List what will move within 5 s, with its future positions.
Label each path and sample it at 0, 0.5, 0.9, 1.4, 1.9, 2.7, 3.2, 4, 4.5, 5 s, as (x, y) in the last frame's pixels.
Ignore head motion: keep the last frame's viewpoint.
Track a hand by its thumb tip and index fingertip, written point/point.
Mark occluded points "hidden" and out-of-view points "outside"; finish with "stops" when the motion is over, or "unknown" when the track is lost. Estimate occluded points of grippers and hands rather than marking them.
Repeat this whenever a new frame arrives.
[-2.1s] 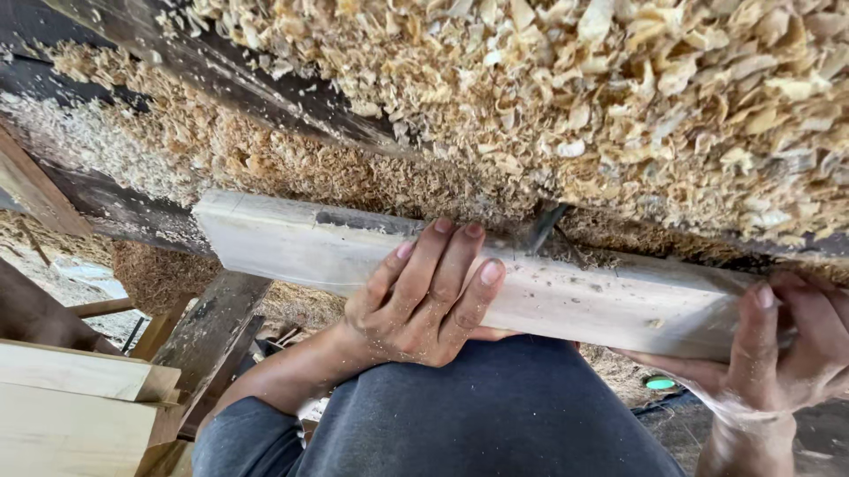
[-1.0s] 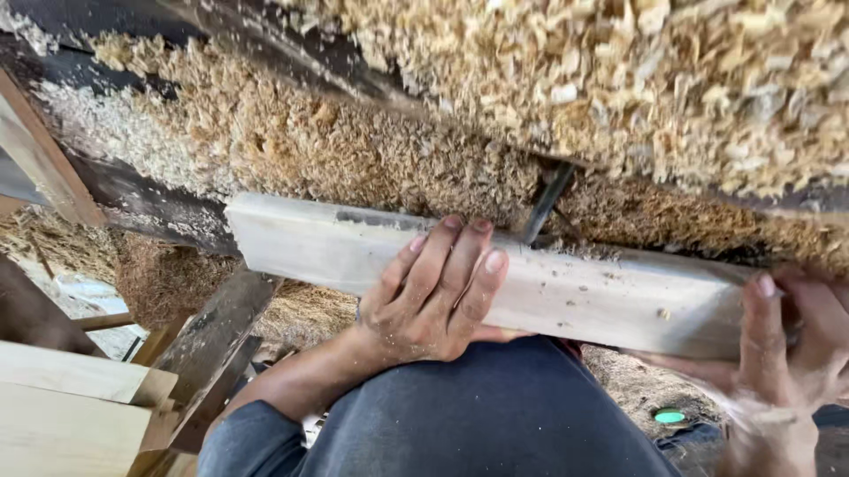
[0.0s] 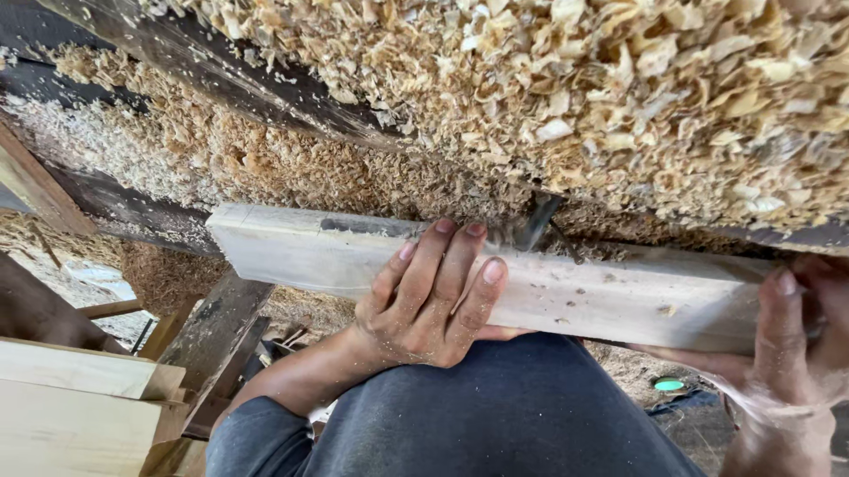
pale wooden plank with mortise slots: (703, 305) (720, 294) (717, 327) (705, 348) (696, 343) (699, 327) (694, 297) (684, 373) (698, 275) (714, 307)
left hand: (503, 335)/(486, 259) (497, 327)/(486, 259) (505, 345)/(493, 240) (494, 326)/(459, 212) (490, 340)/(455, 213) (455, 334)/(424, 241) (462, 315)/(430, 216) (492, 353)/(493, 251) (486, 299)/(473, 202) (509, 336)/(499, 247)
right hand: (660, 340)/(779, 283) (806, 294)/(792, 291) (635, 334)/(738, 285) (611, 321)/(744, 261) (597, 319)/(744, 266) (595, 344)/(731, 299) (584, 329)/(722, 274) (612, 346)/(752, 290) (609, 302)/(748, 222) (611, 289)/(741, 223)

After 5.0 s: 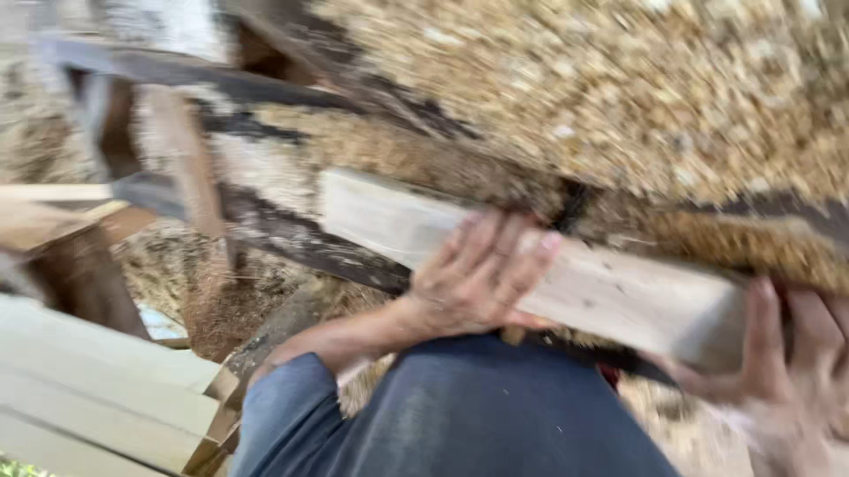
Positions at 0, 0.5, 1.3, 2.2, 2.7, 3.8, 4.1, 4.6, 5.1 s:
pale wooden plank with mortise slots: (703, 318) (651, 334) (550, 312) (546, 292) (548, 287) (545, 300) (551, 285) (555, 270) (545, 296)
left hand: (551, 333)/(553, 243) (501, 340)/(491, 246) (499, 346)/(480, 249) (507, 317)/(493, 229) (510, 314)/(490, 227) (475, 315)/(454, 239) (485, 300)/(464, 227) (489, 279)/(471, 202) (484, 304)/(463, 228)
right hand: (634, 331)/(718, 265) (605, 367)/(689, 298) (601, 381)/(701, 318) (597, 367)/(690, 303) (605, 362)/(695, 293) (609, 378)/(684, 306) (613, 367)/(690, 291) (615, 348)/(704, 269) (608, 359)/(691, 299)

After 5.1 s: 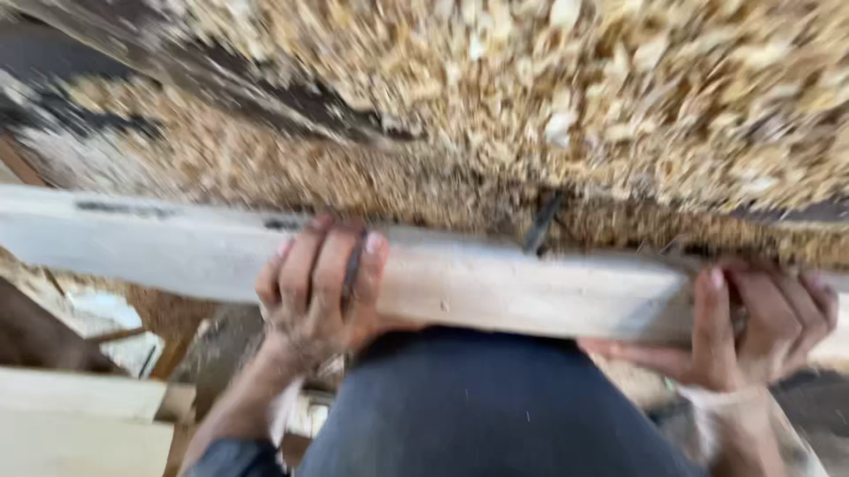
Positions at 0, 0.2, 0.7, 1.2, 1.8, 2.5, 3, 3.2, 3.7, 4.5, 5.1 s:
pale wooden plank with mortise slots: (511, 289) (512, 284) (519, 262) (518, 301) (526, 272) (527, 313) (537, 283) (541, 276) (543, 333) (545, 297) (545, 316)
left hand: (432, 317)/(375, 221) (430, 308)/(374, 217) (431, 300)/(378, 213) (441, 355)/(389, 270) (440, 305)/(397, 219) (446, 354)/(399, 267) (447, 322)/(412, 236) (450, 317)/(413, 230) (467, 351)/(406, 257) (457, 334)/(414, 254) (472, 333)/(414, 232)
right hand: (595, 335)/(706, 263) (608, 335)/(718, 263) (614, 324)/(728, 236) (606, 359)/(706, 294) (612, 333)/(723, 250) (613, 374)/(725, 298) (624, 344)/(737, 272) (623, 338)/(750, 266) (621, 369)/(735, 295) (682, 327)/(766, 292) (642, 328)/(765, 266)

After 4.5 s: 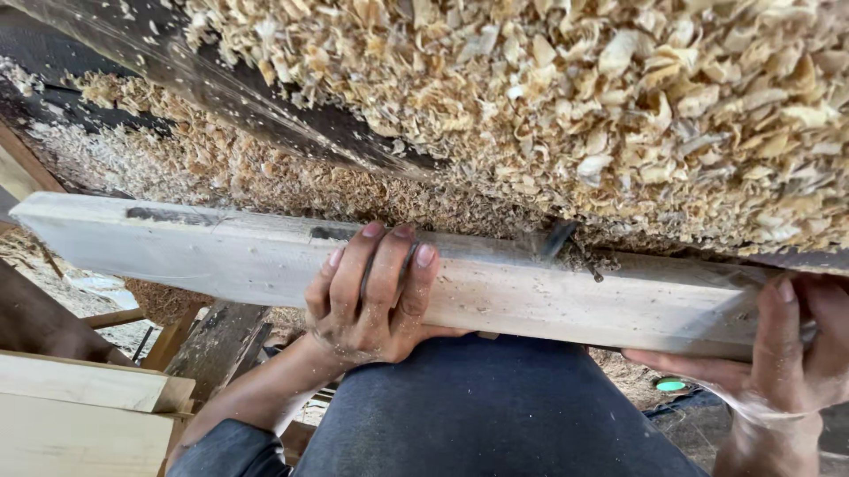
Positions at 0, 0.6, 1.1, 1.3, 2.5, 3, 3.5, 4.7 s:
pale wooden plank with mortise slots: (550, 294) (550, 313) (552, 291) (551, 283) (548, 282) (553, 292) (558, 289) (541, 300)
left hand: (461, 328)/(420, 247) (476, 327)/(422, 225) (464, 322)/(428, 239) (461, 316)/(427, 233) (467, 321)/(436, 243) (463, 319)/(438, 247) (464, 323)/(435, 244) (447, 333)/(408, 242)
right hand: (688, 328)/(775, 294) (647, 327)/(775, 269) (645, 329)/(767, 266) (648, 336)/(775, 267) (649, 337)/(770, 271) (655, 350)/(776, 277) (666, 345)/(795, 267) (619, 356)/(748, 291)

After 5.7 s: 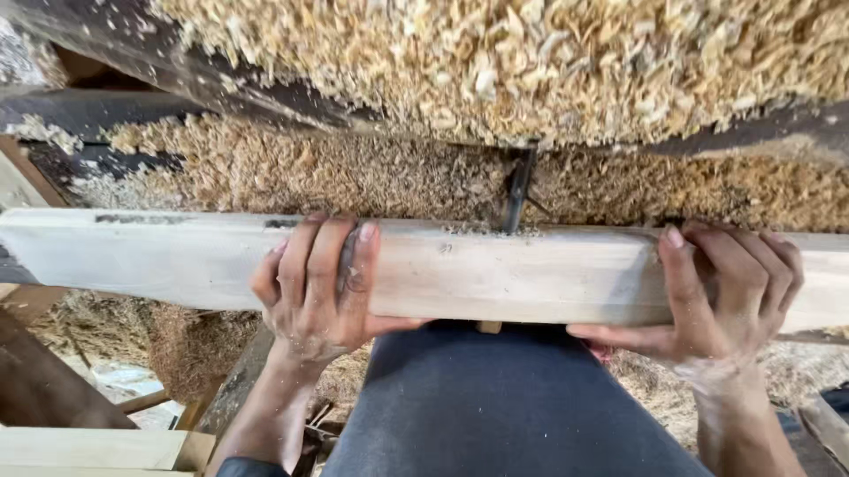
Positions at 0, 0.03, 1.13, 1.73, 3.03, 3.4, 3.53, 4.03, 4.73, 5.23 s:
pale wooden plank with mortise slots: (491, 274) (491, 281) (487, 256) (509, 269) (511, 257) (494, 255) (495, 277) (487, 372) (366, 257) (354, 249)
left hand: (428, 295)/(364, 192) (429, 294)/(362, 194) (413, 299)/(360, 207) (438, 299)/(398, 197) (452, 306)/(392, 206) (437, 311)/(383, 213) (432, 346)/(371, 254) (472, 375)/(405, 262) (436, 325)/(374, 216) (443, 296)/(381, 204)
right hand: (583, 321)/(680, 226) (583, 331)/(671, 237) (577, 314)/(673, 219) (586, 337)/(697, 262) (601, 298)/(704, 208) (591, 306)/(676, 229) (583, 323)/(668, 239) (577, 326)/(613, 230) (593, 324)/(685, 231) (580, 317)/(655, 223)

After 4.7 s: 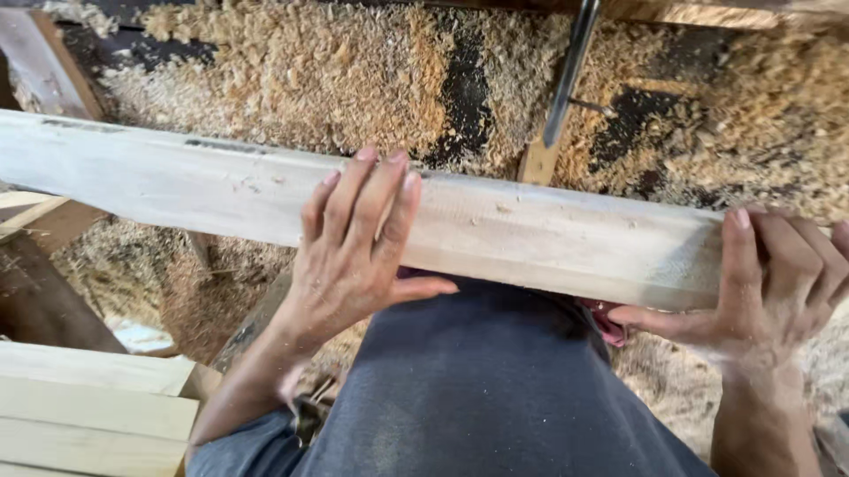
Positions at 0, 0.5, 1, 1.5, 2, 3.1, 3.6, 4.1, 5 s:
pale wooden plank with mortise slots: (391, 220) (380, 212) (368, 193) (363, 184) (364, 189) (368, 208) (376, 186) (371, 173) (376, 195)
left hand: (456, 296)/(405, 173) (465, 268)/(412, 164) (450, 263)/(407, 161) (453, 258)/(409, 160) (448, 259)/(407, 160) (463, 267)/(415, 166) (469, 239)/(425, 151) (468, 241)/(422, 144) (473, 248)/(430, 151)
right hand: (619, 312)/(730, 217) (605, 305)/(697, 206) (598, 296)/(690, 192) (600, 294)/(697, 185) (603, 291)/(702, 185) (599, 292)/(700, 192) (611, 280)/(703, 173) (621, 281)/(722, 166) (618, 296)/(715, 191)

